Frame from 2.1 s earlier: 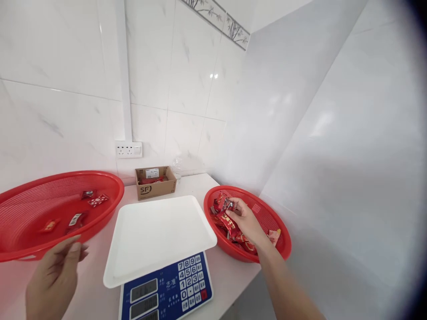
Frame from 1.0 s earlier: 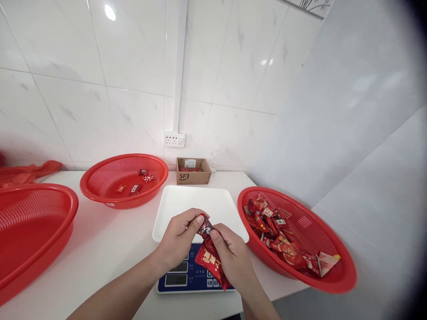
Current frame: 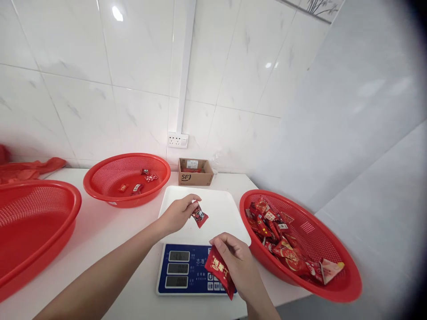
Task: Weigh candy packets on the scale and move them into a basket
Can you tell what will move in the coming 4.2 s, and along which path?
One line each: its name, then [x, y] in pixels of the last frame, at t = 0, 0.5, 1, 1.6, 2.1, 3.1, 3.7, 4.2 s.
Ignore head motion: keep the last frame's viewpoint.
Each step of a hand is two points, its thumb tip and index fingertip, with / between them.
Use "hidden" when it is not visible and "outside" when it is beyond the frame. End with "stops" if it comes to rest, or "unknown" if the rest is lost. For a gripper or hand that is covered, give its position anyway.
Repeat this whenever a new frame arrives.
small dark red candy packet: [199, 215] [199, 218] [200, 216] [208, 232] [177, 225] [217, 254] hidden hidden
red candy packet with gold label: [220, 268] [224, 268] [222, 267] [220, 266] [206, 220] [206, 220] [204, 207] [205, 206]
left hand: [198, 202]/[202, 203] [196, 207]/[200, 198] [196, 222]/[206, 214] [212, 239]/[215, 222] [174, 220]/[177, 223] [195, 262]/[197, 257] [206, 230]/[210, 213] [198, 203]/[208, 202]
right hand: [213, 237]/[209, 247] [218, 238]/[215, 248] [219, 238]/[215, 244] [215, 237]/[209, 241] [217, 210]/[216, 201] [227, 242]/[228, 258] [257, 243]/[255, 232] [259, 245]/[255, 235]

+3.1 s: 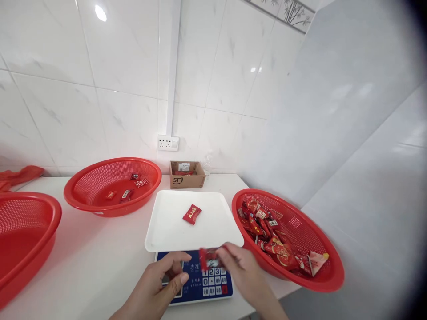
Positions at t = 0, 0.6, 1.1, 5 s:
left hand: [188, 270]/[191, 264] [199, 234]/[203, 216] [191, 206]/[201, 205] unknown
right hand: [221, 245]/[222, 262] [250, 243]/[247, 232] [252, 245]/[248, 234] [258, 212]/[257, 210]

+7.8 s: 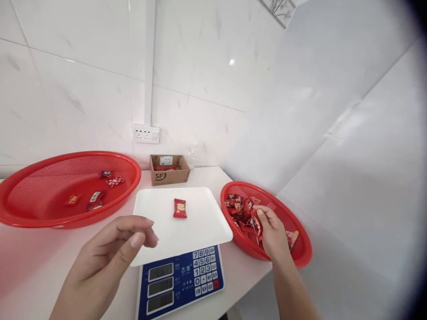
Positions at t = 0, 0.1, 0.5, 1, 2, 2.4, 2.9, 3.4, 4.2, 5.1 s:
red candy packet with gold label: [180, 208] [180, 208] [180, 208] [178, 209] [177, 209] [174, 225] [172, 235] [182, 225] [188, 208] [192, 204]
small dark red candy packet: [257, 227] [248, 229] [184, 253] [126, 220] [136, 217] [151, 227] [156, 252] [153, 256] [157, 222] [181, 223]
left hand: [141, 235]/[142, 230] [139, 235]/[142, 230] [192, 264]/[189, 265] [116, 210]/[123, 204] [135, 205]/[136, 193] [155, 211]/[162, 201] [165, 220]/[168, 230] [164, 217]/[162, 238] [163, 224]/[159, 202] [162, 222]/[163, 206]
right hand: [258, 209]/[252, 208] [252, 213]/[246, 211] [195, 236]/[198, 234] [175, 221]/[172, 215] [180, 216]/[173, 203] [174, 233]/[176, 216] [182, 225]/[186, 245] [193, 215]/[196, 238] [188, 213]/[182, 207] [181, 228]/[178, 231]

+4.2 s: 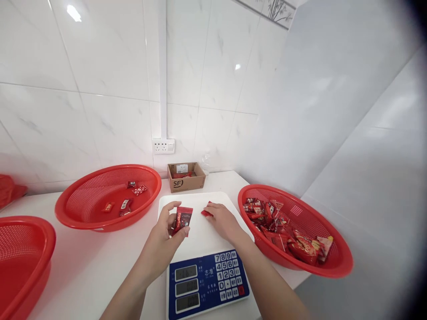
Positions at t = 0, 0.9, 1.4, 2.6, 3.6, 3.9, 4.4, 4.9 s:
red candy packet with gold label: [207, 212] [211, 207] [211, 207] [206, 214] [212, 221] [205, 224] stops
small dark red candy packet: [183, 220] [202, 223] [198, 218] [197, 218] [201, 209] [201, 209] [206, 210] [208, 213]
right hand: [207, 217]/[201, 211] [202, 230]/[200, 233] [205, 217]/[194, 219] [200, 223]/[192, 212] [215, 225]/[205, 225] [206, 227]/[197, 221] [208, 214]/[199, 209] [206, 217]/[200, 209]

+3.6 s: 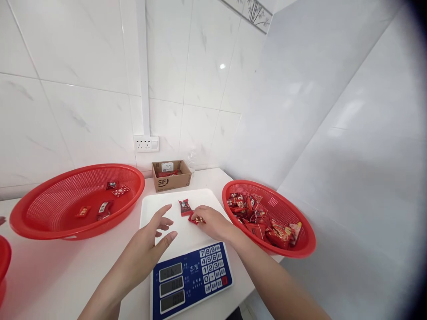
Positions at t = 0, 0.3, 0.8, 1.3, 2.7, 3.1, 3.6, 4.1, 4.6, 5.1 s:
red candy packet with gold label: [197, 219] [190, 221] [190, 223] [190, 223] [183, 207] stops
small dark red candy packet: [185, 207] [185, 207] [191, 207] [193, 211] [191, 203] [192, 204] [192, 206] [188, 210] [191, 211] [193, 207]
right hand: [200, 222]/[190, 223] [191, 224]/[182, 219] [194, 211]/[185, 207] [192, 215]/[185, 207] [189, 207]/[187, 199] [196, 207]/[188, 208] [196, 207]/[186, 198] [179, 219]/[176, 203] [187, 219]/[183, 209] [195, 214]/[186, 201]

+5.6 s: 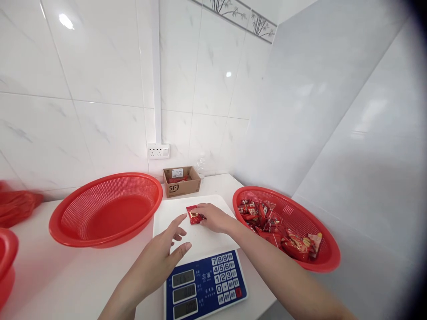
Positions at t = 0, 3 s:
small dark red candy packet: [202, 216] [210, 212]

